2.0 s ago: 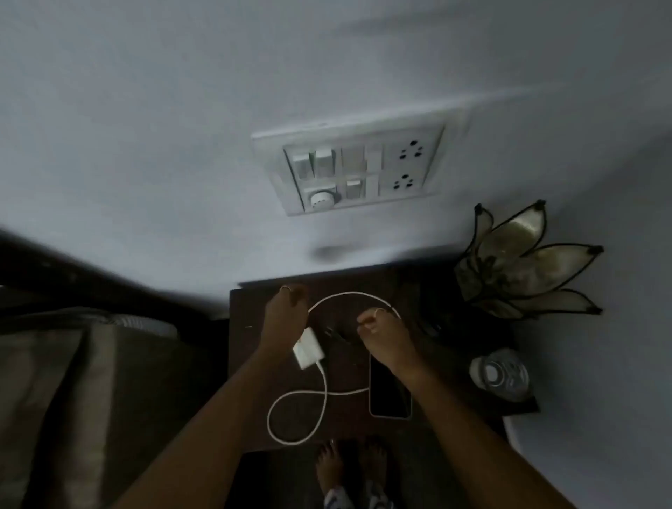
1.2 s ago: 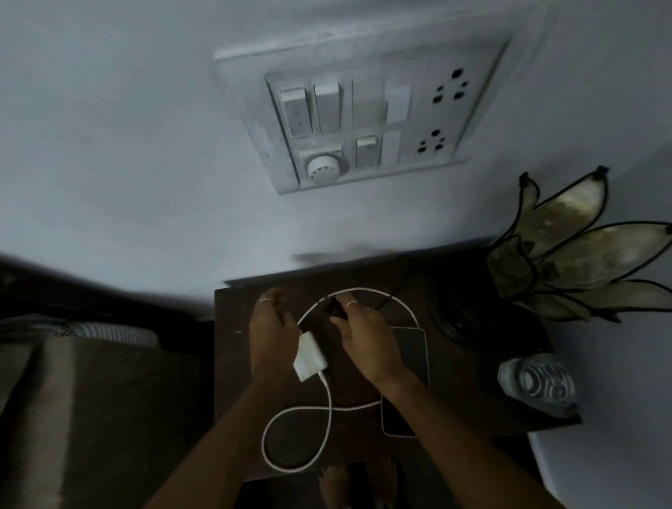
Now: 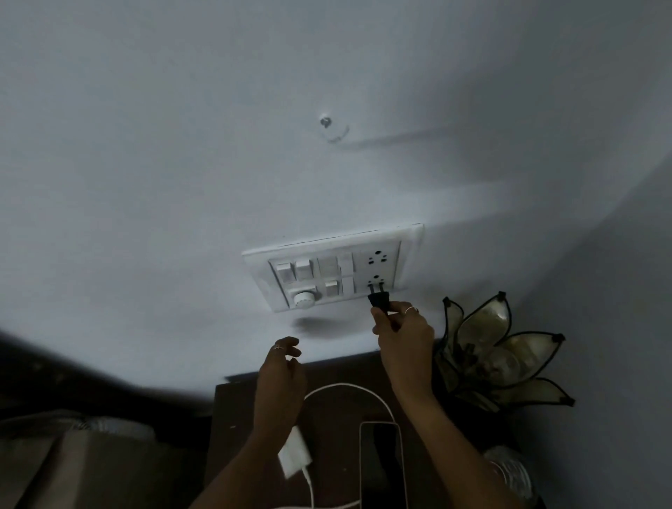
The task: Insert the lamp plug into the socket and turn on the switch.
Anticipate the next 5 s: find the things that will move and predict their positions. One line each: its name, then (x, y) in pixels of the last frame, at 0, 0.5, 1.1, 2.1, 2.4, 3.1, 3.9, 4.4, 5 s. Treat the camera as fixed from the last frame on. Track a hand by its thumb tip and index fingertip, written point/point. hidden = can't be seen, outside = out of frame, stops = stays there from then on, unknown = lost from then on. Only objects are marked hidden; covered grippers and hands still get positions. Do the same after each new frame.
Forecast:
left hand: (293, 365)/(297, 339) (298, 364)/(303, 339) (312, 348)/(315, 325) (315, 354)/(323, 337) (306, 352)/(315, 338) (280, 367)/(289, 345) (272, 356)/(279, 343) (274, 357)/(278, 344) (272, 343)/(277, 331)
right hand: (376, 307)/(380, 303) (378, 301)/(385, 301) (373, 300)/(380, 302) (379, 294)/(365, 297) (380, 296)/(371, 303) (331, 322)/(341, 299) (321, 316)/(323, 292) (329, 309)/(329, 298) (332, 301)/(329, 290)

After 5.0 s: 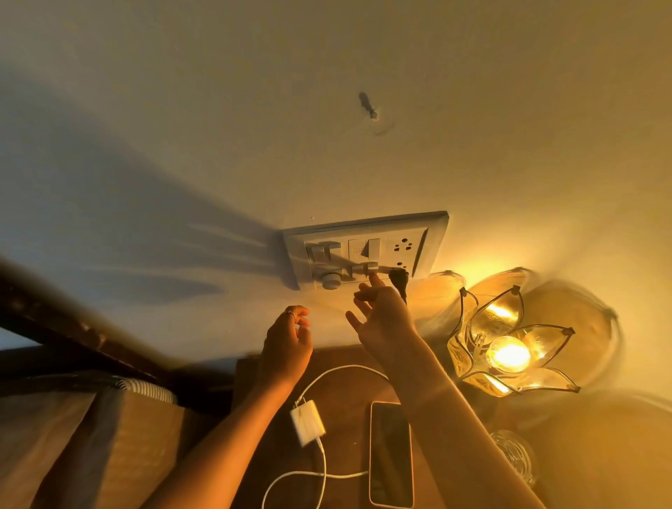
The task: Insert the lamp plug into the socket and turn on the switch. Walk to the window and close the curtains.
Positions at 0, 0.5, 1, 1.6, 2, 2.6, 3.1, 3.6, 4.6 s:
left hand: (301, 320)/(305, 309) (281, 303)/(285, 292) (267, 332)/(273, 319) (276, 327)/(283, 314) (277, 323)/(284, 310) (280, 320)/(286, 305) (276, 311)/(277, 296) (242, 307)/(229, 289) unknown
right hand: (360, 283)/(357, 273) (323, 333)/(325, 275) (327, 322)/(302, 268) (305, 312)/(316, 256) (305, 311)/(317, 255) (309, 311)/(313, 255) (330, 322)/(331, 266) (377, 358)/(378, 280) unknown

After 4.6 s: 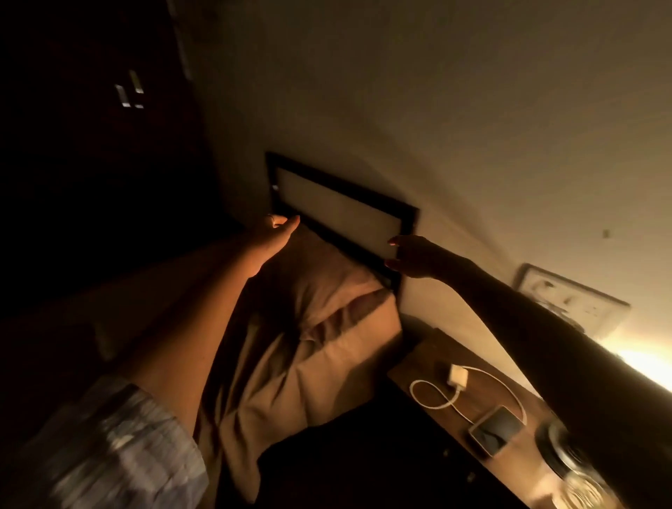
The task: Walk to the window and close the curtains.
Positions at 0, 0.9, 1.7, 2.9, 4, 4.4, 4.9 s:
right hand: (386, 259)/(391, 237) outside unknown

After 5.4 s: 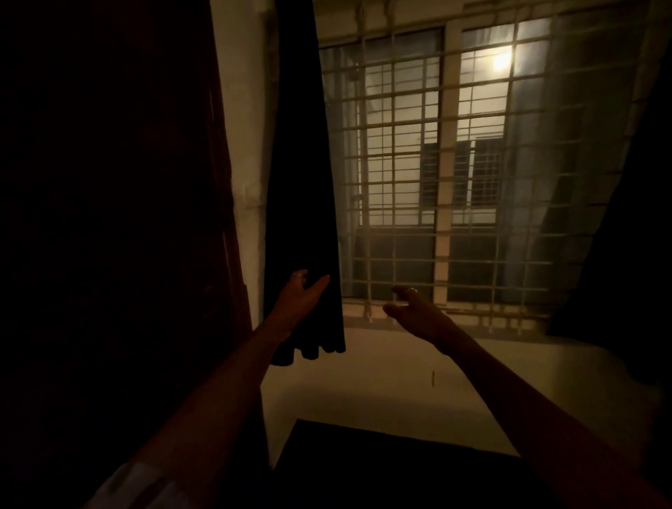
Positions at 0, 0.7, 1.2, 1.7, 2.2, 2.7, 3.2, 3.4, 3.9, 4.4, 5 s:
dark blue curtain: (302, 194) (302, 194) (302, 194) (307, 175) (348, 167) (367, 162) (358, 143) (374, 135) (435, 131) (425, 150) (412, 160)
left hand: (329, 273)/(310, 269) (327, 228)/(315, 221) (311, 197)/(298, 186) (305, 192)/(303, 193) (332, 187)/(325, 177) (394, 121)/(382, 105) (397, 113)/(392, 91) (428, 110)/(429, 86) (509, 118)/(512, 92) (478, 139)/(485, 114) (488, 147)/(494, 125)
right hand: (384, 304)/(393, 285) (358, 236)/(360, 228) (324, 203)/(336, 195) (326, 193)/(322, 198) (401, 171)/(401, 171) (408, 170)/(405, 169) (404, 168)/(400, 169) (424, 167)/(419, 168) (488, 180)/(484, 178) (478, 188)/(468, 186) (478, 189)/(468, 189)

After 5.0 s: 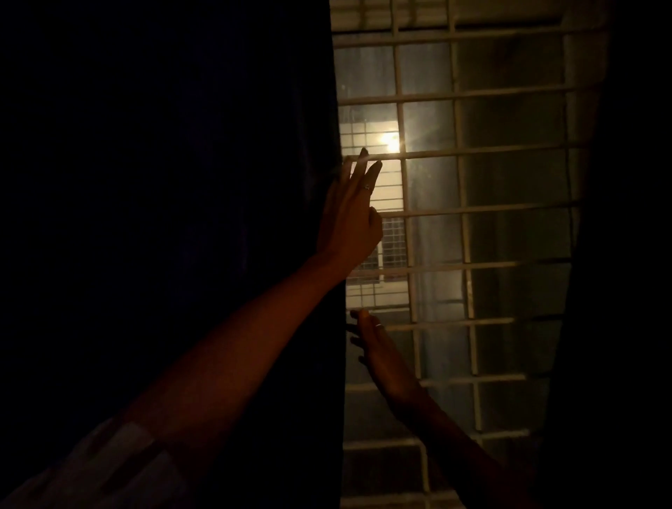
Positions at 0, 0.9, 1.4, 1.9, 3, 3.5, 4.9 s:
dark blue curtain: (622, 283) (622, 283) outside outside (640, 80) (594, 75) hidden
left hand: (369, 209)/(374, 160) outside/(631, 218) outside (645, 217)/(630, 217) (297, 109)/(286, 51) (225, 125)/(219, 69) (290, 486)/(283, 403)
right hand: (359, 312)/(339, 309) outside outside (608, 301)/(667, 240) (362, 268)/(337, 222) (303, 320)/(277, 250) outside/(327, 456)

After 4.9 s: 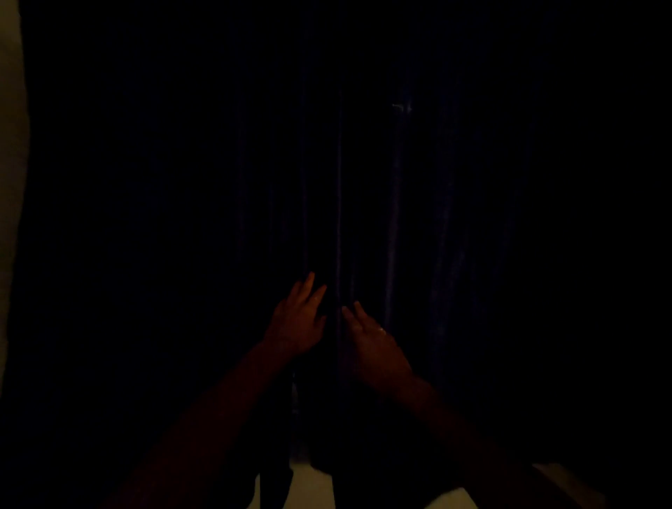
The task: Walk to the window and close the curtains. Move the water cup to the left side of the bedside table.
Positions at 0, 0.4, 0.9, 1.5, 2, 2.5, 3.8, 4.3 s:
left hand: (330, 315)/(324, 283) (414, 364)/(413, 317) unknown
right hand: (349, 353)/(348, 303) (451, 388)/(456, 331) unknown

